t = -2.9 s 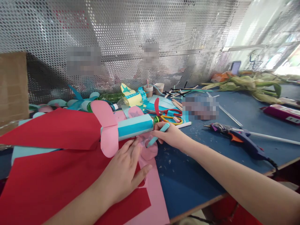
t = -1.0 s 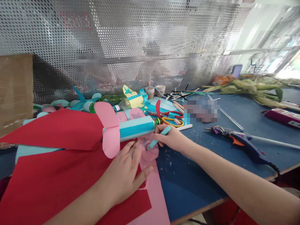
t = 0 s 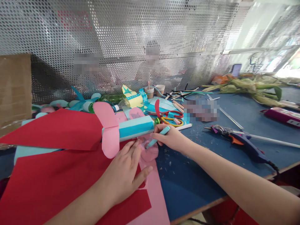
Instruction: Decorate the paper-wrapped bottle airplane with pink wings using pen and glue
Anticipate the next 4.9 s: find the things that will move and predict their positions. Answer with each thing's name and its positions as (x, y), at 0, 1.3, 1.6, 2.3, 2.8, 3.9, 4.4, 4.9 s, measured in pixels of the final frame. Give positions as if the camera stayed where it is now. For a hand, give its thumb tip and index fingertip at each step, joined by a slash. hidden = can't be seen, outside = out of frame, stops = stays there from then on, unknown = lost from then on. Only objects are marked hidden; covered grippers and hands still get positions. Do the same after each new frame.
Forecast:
light blue pen: (158, 137) (160, 133) (159, 134) (160, 133) stops
right hand: (151, 136)/(157, 139) (152, 131)/(158, 135) (152, 133)/(157, 136) (152, 131)/(158, 135) (152, 131)/(157, 135) (153, 130)/(159, 134) (155, 130)/(160, 133) (157, 131)/(162, 133)

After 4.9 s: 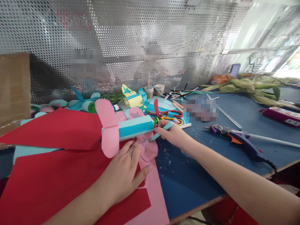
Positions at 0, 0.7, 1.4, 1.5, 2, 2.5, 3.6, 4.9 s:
right hand: (157, 130)/(162, 133) (155, 133)/(159, 136) (154, 134)/(160, 136) (155, 133)/(160, 136) (156, 133)/(160, 136) (157, 132)/(161, 135) (152, 132)/(159, 136) (152, 134)/(158, 137)

